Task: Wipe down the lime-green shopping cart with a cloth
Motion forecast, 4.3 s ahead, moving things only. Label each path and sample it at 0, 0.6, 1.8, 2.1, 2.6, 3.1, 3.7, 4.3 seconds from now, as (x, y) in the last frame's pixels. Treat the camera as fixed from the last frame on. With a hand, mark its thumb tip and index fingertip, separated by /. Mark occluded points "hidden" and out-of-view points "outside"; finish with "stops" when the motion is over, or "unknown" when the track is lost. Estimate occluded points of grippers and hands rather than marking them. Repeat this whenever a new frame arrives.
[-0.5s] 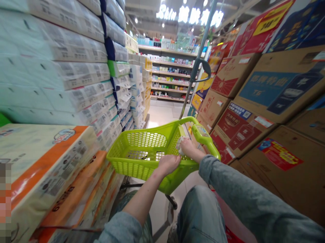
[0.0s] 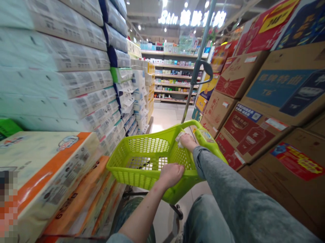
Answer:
lime-green shopping cart: (162, 160) (166, 160) (169, 157) (168, 157) (169, 156) (166, 154) stops
white patterned cloth: (180, 138) (179, 135) (193, 153) (196, 149) (190, 154) (186, 155) (203, 155) (204, 153)
left hand: (181, 167)/(180, 174) (182, 168)/(180, 177) (185, 163)/(183, 169) (184, 162)/(182, 168) (185, 160)/(182, 166) (183, 159)/(181, 164) (182, 157)/(180, 163) (183, 156)/(180, 162)
right hand: (180, 139)/(181, 138) (181, 133)/(181, 132) (198, 159)/(199, 161) (203, 145)/(207, 149) (193, 161)/(192, 158) (188, 156)/(190, 157) (202, 160)/(200, 157) (191, 166)/(185, 157)

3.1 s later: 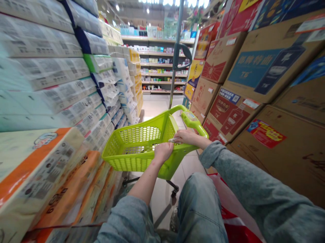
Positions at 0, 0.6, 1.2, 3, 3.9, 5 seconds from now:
white patterned cloth: (173, 140) (186, 137) (188, 136) (174, 138) (165, 144) (169, 142)
left hand: (170, 143)/(169, 149) (169, 143)/(168, 148) (170, 141)/(169, 147) (157, 139)/(159, 141) (153, 134)/(159, 134) unknown
right hand: (175, 141)/(176, 142) (185, 142)/(184, 139) (177, 149)/(171, 141) (162, 146)/(160, 143) (168, 145)/(164, 140) (156, 148)/(155, 146)

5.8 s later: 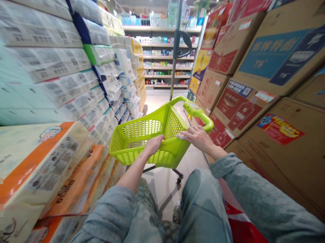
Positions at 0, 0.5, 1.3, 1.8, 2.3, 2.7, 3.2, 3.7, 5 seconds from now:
white patterned cloth: (182, 136) (189, 127) (181, 137) (166, 140) (181, 141) (178, 150) (166, 152) (178, 147) (180, 160)
right hand: (184, 138)/(181, 132) (183, 136)/(178, 132) (182, 139)/(180, 137) (169, 145)/(166, 142) (184, 144)/(182, 143) (179, 153)/(176, 149) (169, 145)/(167, 145) (179, 139)/(178, 140) (183, 150)/(185, 151)

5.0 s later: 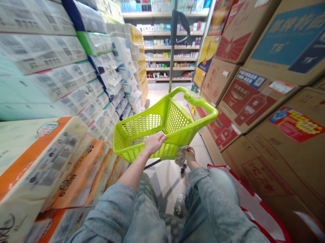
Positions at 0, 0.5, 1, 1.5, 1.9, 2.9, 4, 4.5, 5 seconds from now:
white patterned cloth: (181, 156) (194, 130) (168, 135) (200, 121) (201, 120) (187, 129) (198, 121) (183, 127) (203, 121)
left hand: (166, 136)/(164, 140) (166, 136)/(164, 140) (165, 139)/(163, 141) (167, 139)/(165, 141) (168, 139)/(165, 140) (171, 142)/(173, 133) (184, 143)/(186, 137) (177, 141)/(178, 131) (178, 141)/(179, 131)
right hand: (185, 146)/(187, 147) (199, 126)/(200, 123) (170, 138)/(168, 133) (203, 121)/(202, 121) (203, 118)/(205, 120) (190, 129)/(188, 127) (200, 119)/(200, 118) (184, 128)/(182, 125) (208, 121)/(201, 116)

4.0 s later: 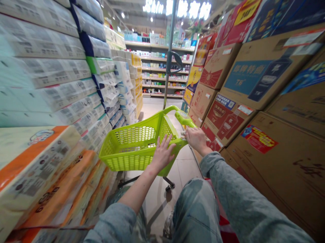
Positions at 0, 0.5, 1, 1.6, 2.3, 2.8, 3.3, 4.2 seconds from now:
white patterned cloth: (184, 134) (172, 139) (188, 134) (188, 131) (192, 136) (189, 135) (183, 136) (177, 121)
left hand: (172, 154)/(174, 148) (167, 151)/(168, 142) (168, 152)/(168, 143) (167, 155)/(168, 144) (164, 156)/(166, 146) (156, 153)/(158, 147) (177, 153)/(177, 146) (177, 153)/(175, 148)
right hand: (186, 132)/(186, 131) (173, 140)/(171, 137) (192, 134)/(187, 130) (187, 133)/(185, 129) (190, 134)/(190, 128) (191, 132)/(186, 130) (186, 132)/(181, 130) (176, 120)/(175, 119)

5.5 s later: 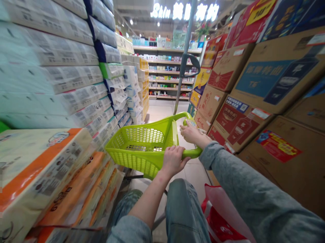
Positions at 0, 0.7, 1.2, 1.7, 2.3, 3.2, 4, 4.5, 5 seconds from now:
white patterned cloth: (183, 128) (184, 123) (188, 123) (189, 135) (187, 129) (184, 141) (190, 142) (186, 138) (179, 139)
left hand: (189, 157)/(185, 152) (188, 159)/(183, 155) (186, 159)/(181, 154) (185, 157)/(180, 153) (186, 154)/(181, 150) (186, 154)/(182, 149) (185, 152)/(181, 142) (167, 157)/(166, 147) (167, 155)/(165, 146)
right hand: (185, 137)/(181, 137) (185, 120)/(186, 119) (188, 119)/(187, 120) (189, 134)/(193, 127) (185, 129)/(190, 124) (186, 140)/(187, 136) (197, 144)/(197, 137) (191, 137)/(188, 137) (181, 140)/(180, 137)

